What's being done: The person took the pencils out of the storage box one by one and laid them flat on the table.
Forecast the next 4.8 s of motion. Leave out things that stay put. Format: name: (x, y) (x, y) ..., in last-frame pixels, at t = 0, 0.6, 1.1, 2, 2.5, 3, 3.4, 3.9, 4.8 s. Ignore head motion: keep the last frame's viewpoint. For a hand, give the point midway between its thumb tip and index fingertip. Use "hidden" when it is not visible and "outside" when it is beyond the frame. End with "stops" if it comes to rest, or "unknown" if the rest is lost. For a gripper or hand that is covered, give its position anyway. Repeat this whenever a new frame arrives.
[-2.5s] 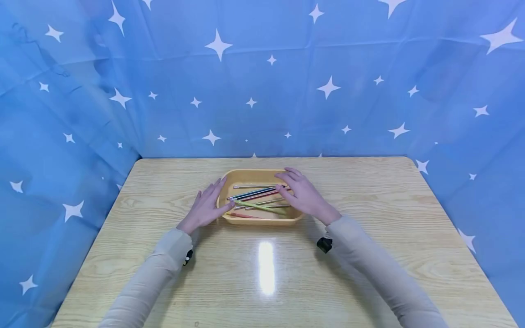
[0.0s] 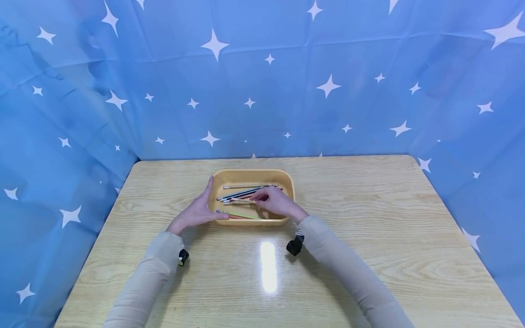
plain wooden pencil: (250, 203) (259, 191) (291, 184) (328, 190) (339, 191) stops
right hand: (259, 202) (266, 193) (299, 185) (336, 191) (348, 191) (347, 193) (346, 192) (347, 188) (295, 190)

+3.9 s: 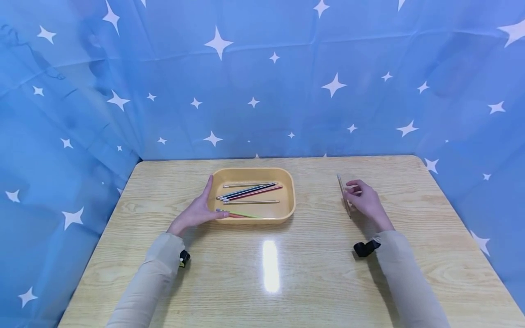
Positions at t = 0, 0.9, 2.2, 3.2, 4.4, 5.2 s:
lime green pencil: (244, 216) (244, 216) (244, 216) hidden (244, 212) (251, 191)
right hand: (352, 189) (299, 191) (260, 211) (250, 216) (251, 213) (258, 191)

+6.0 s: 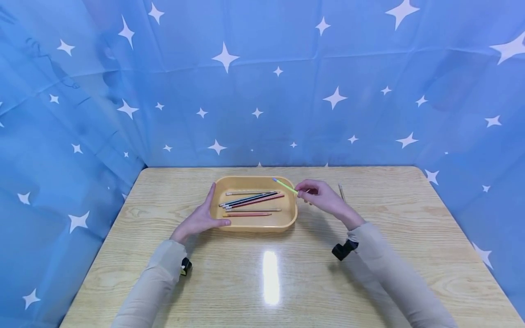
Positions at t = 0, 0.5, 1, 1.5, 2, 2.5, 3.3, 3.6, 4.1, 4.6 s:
lime green pencil: (296, 192) (329, 189) (347, 193) (357, 200) (357, 205) stops
right hand: (303, 192) (334, 188) (354, 190) (362, 195) (362, 200) (363, 197) (340, 193) (325, 196) (302, 196) (280, 202)

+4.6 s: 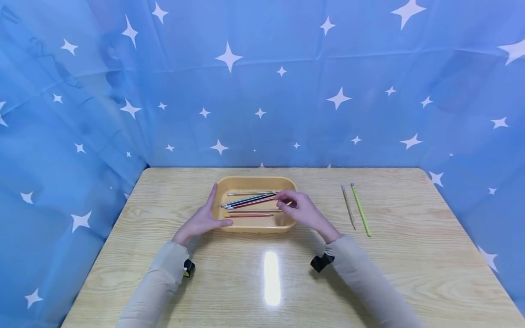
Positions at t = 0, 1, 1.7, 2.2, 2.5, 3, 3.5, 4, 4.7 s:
coral pink pencil: (249, 216) (249, 216) (249, 216) (251, 215) (252, 214) (255, 209) (260, 200) (289, 198) (330, 197)
right hand: (282, 203) (258, 213) (257, 215) (260, 214) (259, 214) (258, 209) (267, 201) (295, 199) (336, 196)

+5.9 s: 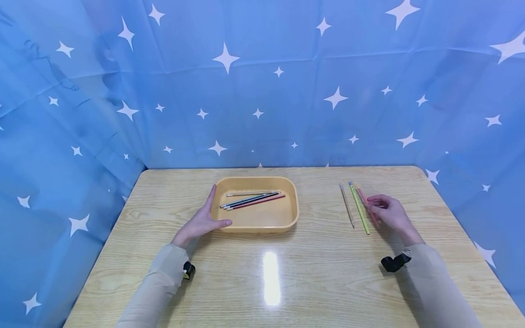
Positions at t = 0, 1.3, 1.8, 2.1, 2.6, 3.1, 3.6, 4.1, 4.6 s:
right hand: (375, 203) (365, 200) (339, 203) (325, 202) (307, 202) (291, 203) (275, 208) (263, 218) (259, 223)

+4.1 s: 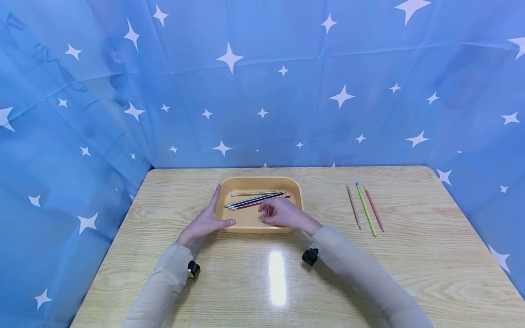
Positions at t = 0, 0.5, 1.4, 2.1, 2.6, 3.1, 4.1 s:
plain wooden pencil: hidden hidden (265, 224) (265, 211) (272, 199) (301, 194) (358, 206)
right hand: (267, 218) (263, 223) (259, 223) (261, 208) (276, 198) (303, 193) (360, 197)

